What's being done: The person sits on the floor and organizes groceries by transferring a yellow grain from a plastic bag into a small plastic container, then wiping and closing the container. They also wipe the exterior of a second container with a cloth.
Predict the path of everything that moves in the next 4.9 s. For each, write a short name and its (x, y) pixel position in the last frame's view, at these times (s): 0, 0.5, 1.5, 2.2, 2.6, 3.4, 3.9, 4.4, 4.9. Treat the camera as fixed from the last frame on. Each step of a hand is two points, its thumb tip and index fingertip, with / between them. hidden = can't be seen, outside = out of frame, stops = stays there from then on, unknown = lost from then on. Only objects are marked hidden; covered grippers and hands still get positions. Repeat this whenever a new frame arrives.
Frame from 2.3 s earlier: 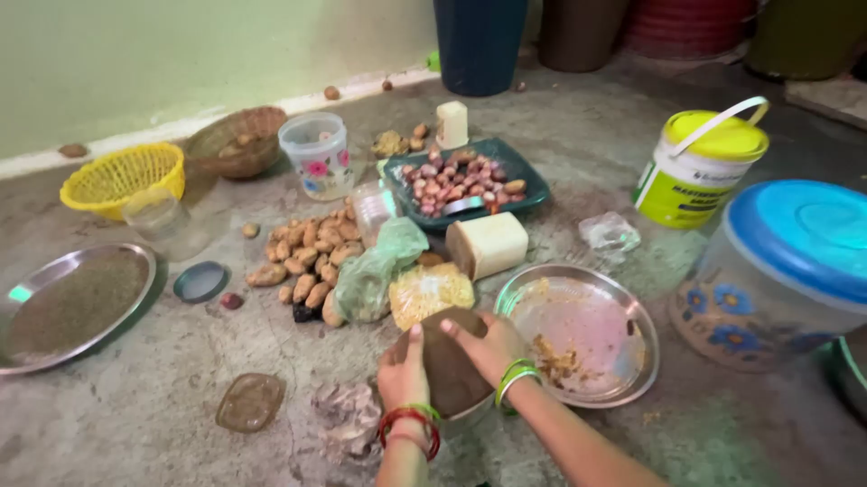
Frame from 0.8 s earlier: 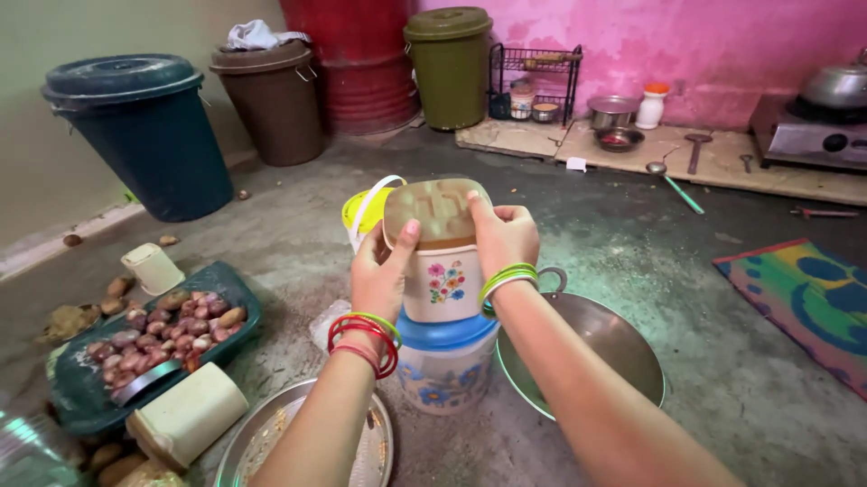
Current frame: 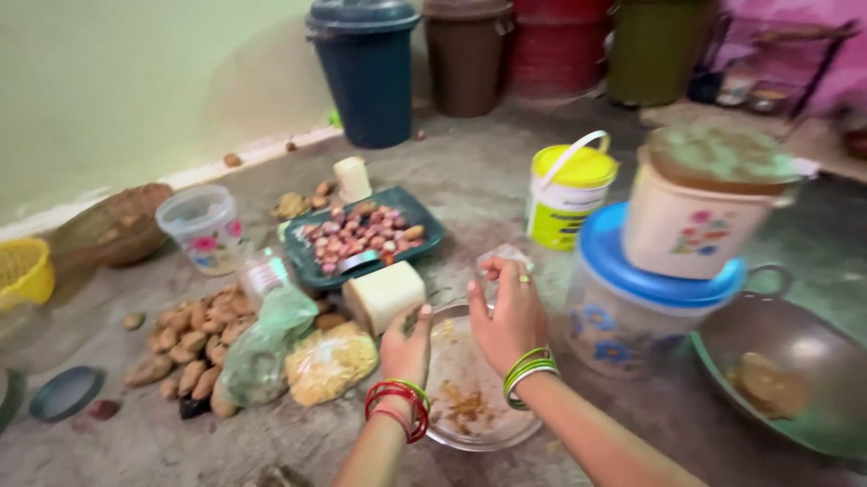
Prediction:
clear ribbed plastic jar: (266, 277) (266, 277) (266, 277) (275, 286) (301, 304) (444, 355) (464, 354) (442, 341) (434, 356)
green plastic bag: (268, 345) (268, 345) (270, 310) (292, 335) (268, 357) stops
left hand: (425, 307)/(421, 304) (355, 312)/(362, 310) (264, 300)/(263, 295) (268, 312)/(254, 296) (279, 339)/(260, 304) (410, 378)/(401, 344) (463, 355)/(463, 332) (479, 356)/(484, 338) (404, 395)/(392, 363)
right hand: (471, 284)/(487, 265) (366, 322)/(410, 270) (315, 285)/(327, 266) (279, 295)/(306, 268) (290, 342)/(325, 275) (426, 399)/(458, 349) (474, 355)/(451, 374) (494, 347)/(443, 358) (412, 380)/(470, 347)

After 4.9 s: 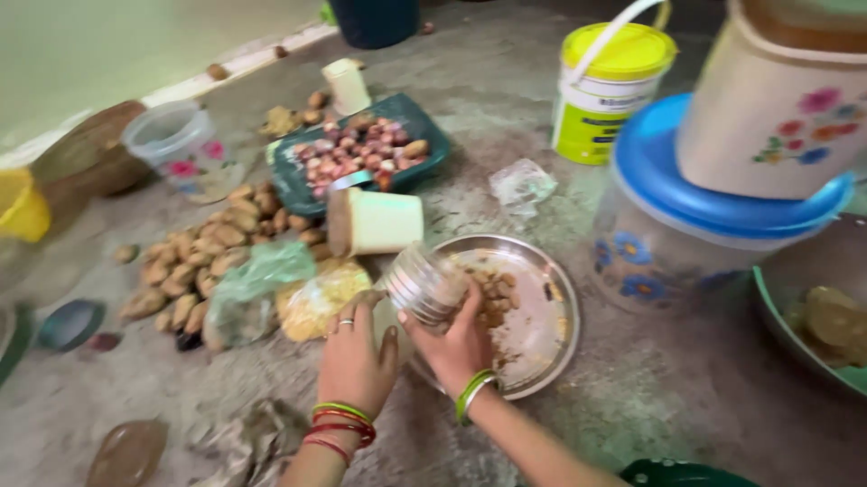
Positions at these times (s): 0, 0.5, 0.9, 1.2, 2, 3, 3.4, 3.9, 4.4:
clear ribbed plastic jar: (428, 287) (344, 341) (307, 355) (286, 360) (232, 372) (251, 399) (254, 419) (250, 416) (224, 406)
dirty whitish cloth: (251, 444) (242, 439) (272, 378) (327, 337) (238, 363) (250, 362) (279, 345) (262, 362) (239, 385)
left hand: (393, 331)/(378, 296) (297, 418)/(271, 379) (232, 386)/(217, 372) (259, 327)/(278, 305) (183, 380)/(214, 387) (193, 367)/(219, 402) (195, 361)/(206, 401) (210, 355)/(215, 393) (183, 362)/(206, 370)
right hand: (402, 314)/(470, 276) (344, 385)/(377, 301) (292, 393)/(323, 327) (284, 347)/(300, 298) (203, 369)/(216, 323) (189, 392)/(192, 359) (254, 336)/(259, 353) (286, 334)/(282, 349) (181, 387)/(181, 352)

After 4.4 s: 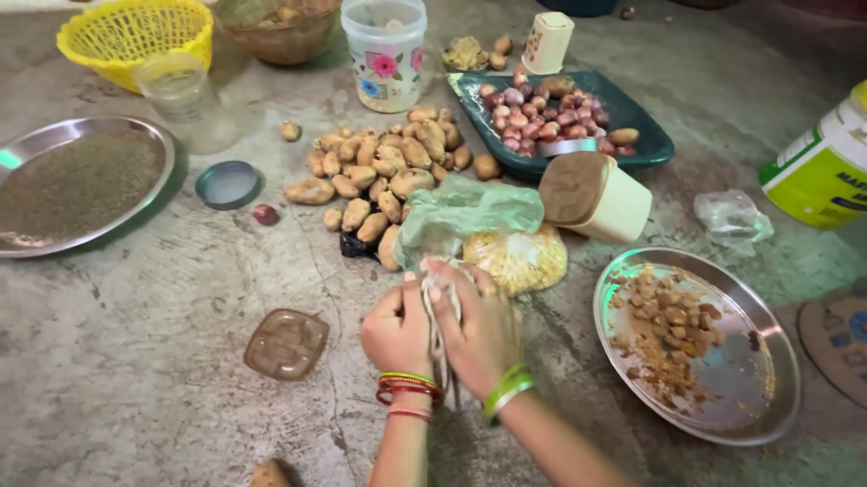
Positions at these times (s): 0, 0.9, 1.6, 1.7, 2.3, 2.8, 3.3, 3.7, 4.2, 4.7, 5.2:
clear ribbed plastic jar: (444, 331) (426, 342) (376, 293) (349, 296) (326, 277) (388, 317) (400, 264) (377, 278) (376, 309) (384, 270) (460, 320)
dirty whitish cloth: (440, 314) (451, 341) (434, 331) (401, 323) (367, 303) (390, 256) (462, 233) (404, 323) (433, 304) (441, 327) (578, 247)
left hand: (413, 273)/(416, 287) (384, 285)/(383, 328) (393, 297)/(342, 286) (358, 309)/(319, 289) (303, 292)/(306, 258) (354, 303)/(338, 267) (325, 268)/(352, 257) (386, 276)/(367, 264) (341, 288)/(368, 260) (386, 282)/(364, 268) (484, 348)/(420, 268)
right hand: (428, 300)/(431, 264) (455, 296)/(470, 292) (439, 301)/(465, 277) (406, 316)/(443, 274) (357, 273)/(393, 231) (389, 194)/(400, 225) (449, 200)/(432, 212) (404, 255)/(419, 205) (439, 254)/(416, 258) (441, 275)/(463, 249) (594, 210)/(629, 203)

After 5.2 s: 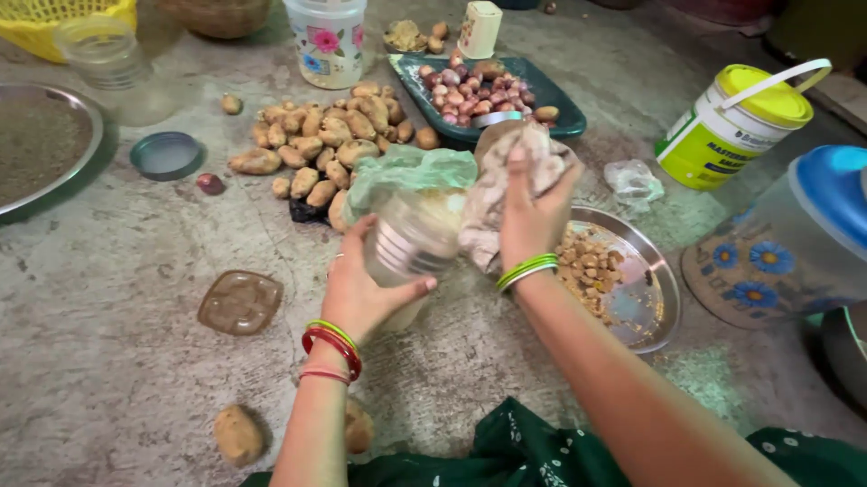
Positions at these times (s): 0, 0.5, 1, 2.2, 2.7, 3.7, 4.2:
clear ribbed plastic jar: (406, 257) (400, 259) (375, 248) (364, 253) (374, 261) (371, 257) (378, 268)
dirty whitish cloth: (504, 189) (426, 259) (393, 281) (355, 240) (369, 245) stops
left hand: (429, 280)/(368, 218) (409, 310)/(394, 222) (335, 223)/(366, 214) (308, 222)/(348, 210) (322, 223)/(355, 214) (309, 217)/(353, 214) (309, 223)/(346, 215)
right hand: (514, 154)/(543, 151) (412, 285)/(424, 253) (389, 269)/(370, 259) (352, 262)/(342, 248) (368, 261)/(360, 243) (351, 266)/(345, 244) (336, 266)/(329, 247)

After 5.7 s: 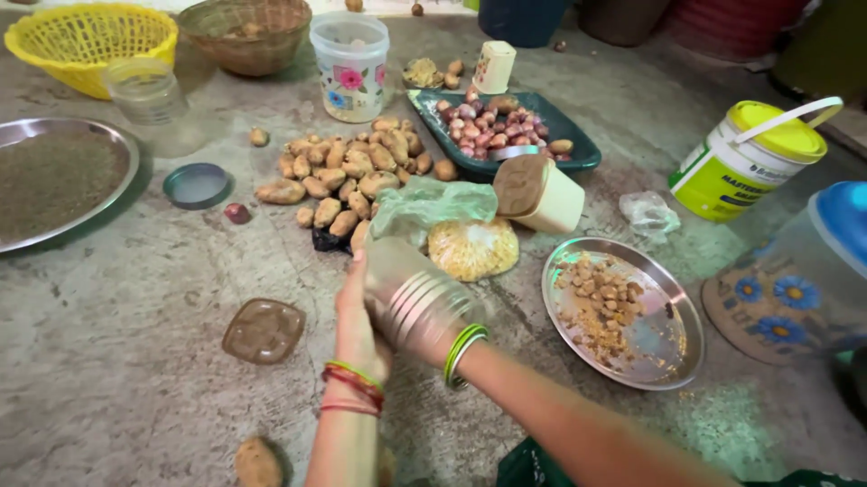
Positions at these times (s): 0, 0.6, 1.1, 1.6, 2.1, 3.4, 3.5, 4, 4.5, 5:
clear ribbed plastic jar: (413, 300) (397, 287) (409, 296) (407, 287) (366, 277) (385, 271) (392, 273) stops
dirty whitish cloth: (400, 277) (380, 267) (406, 292) (434, 311) (489, 403) stops
plastic bag of yellow grain: (473, 248) (473, 248) (473, 248) (473, 248) (473, 248) (473, 248) (473, 248) (473, 248) (475, 241) (484, 279)
left hand: (360, 255)/(377, 255) (353, 254)/(379, 242) (381, 256)/(354, 258) (380, 255)/(350, 268) (342, 247)/(300, 266) (371, 261)/(351, 257) (384, 259)/(348, 252) (475, 282)/(470, 243) (483, 274)/(476, 232) (485, 298)/(483, 274)
right hand: (381, 313)/(370, 295) (380, 296)/(372, 275) (380, 319)/(373, 281) (422, 322)/(406, 297) (481, 329)/(466, 280) (382, 296)/(402, 220) (389, 296)/(418, 216) (472, 279)/(483, 236) (498, 263)/(494, 224) (512, 272)/(521, 270)

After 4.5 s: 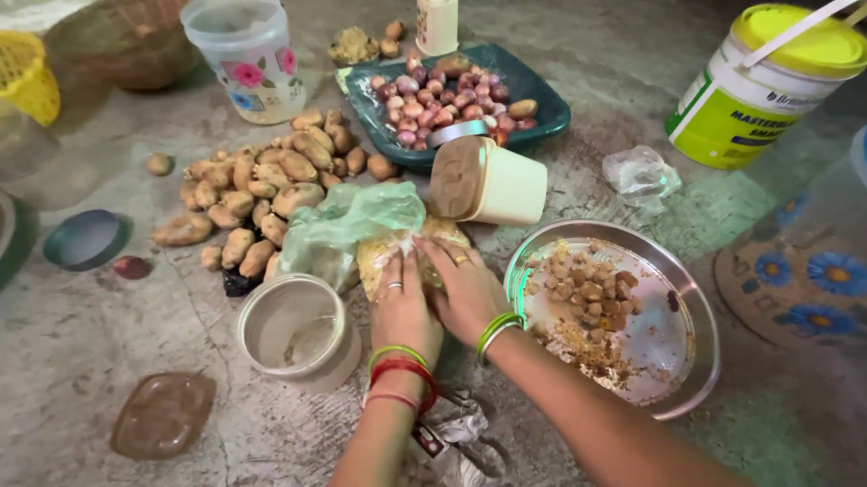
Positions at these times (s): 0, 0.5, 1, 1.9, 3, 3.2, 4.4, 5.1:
plastic bag of yellow grain: (410, 257) (429, 301) (443, 332) (438, 336) (449, 338) (447, 335) (479, 317) (466, 313)
left hand: (423, 299)/(407, 249) (427, 331)/(422, 299) (432, 331)/(430, 332) (415, 330)/(413, 327) (446, 340)/(430, 320) (396, 316)/(398, 314) (459, 252)/(451, 252) (357, 209)/(385, 214)
right hand: (433, 288)/(420, 240) (456, 294)/(468, 289) (457, 296)/(459, 273) (449, 312)/(436, 305) (470, 322)/(473, 315) (487, 300)/(487, 302) (519, 270)/(515, 255) (555, 299)/(449, 300)

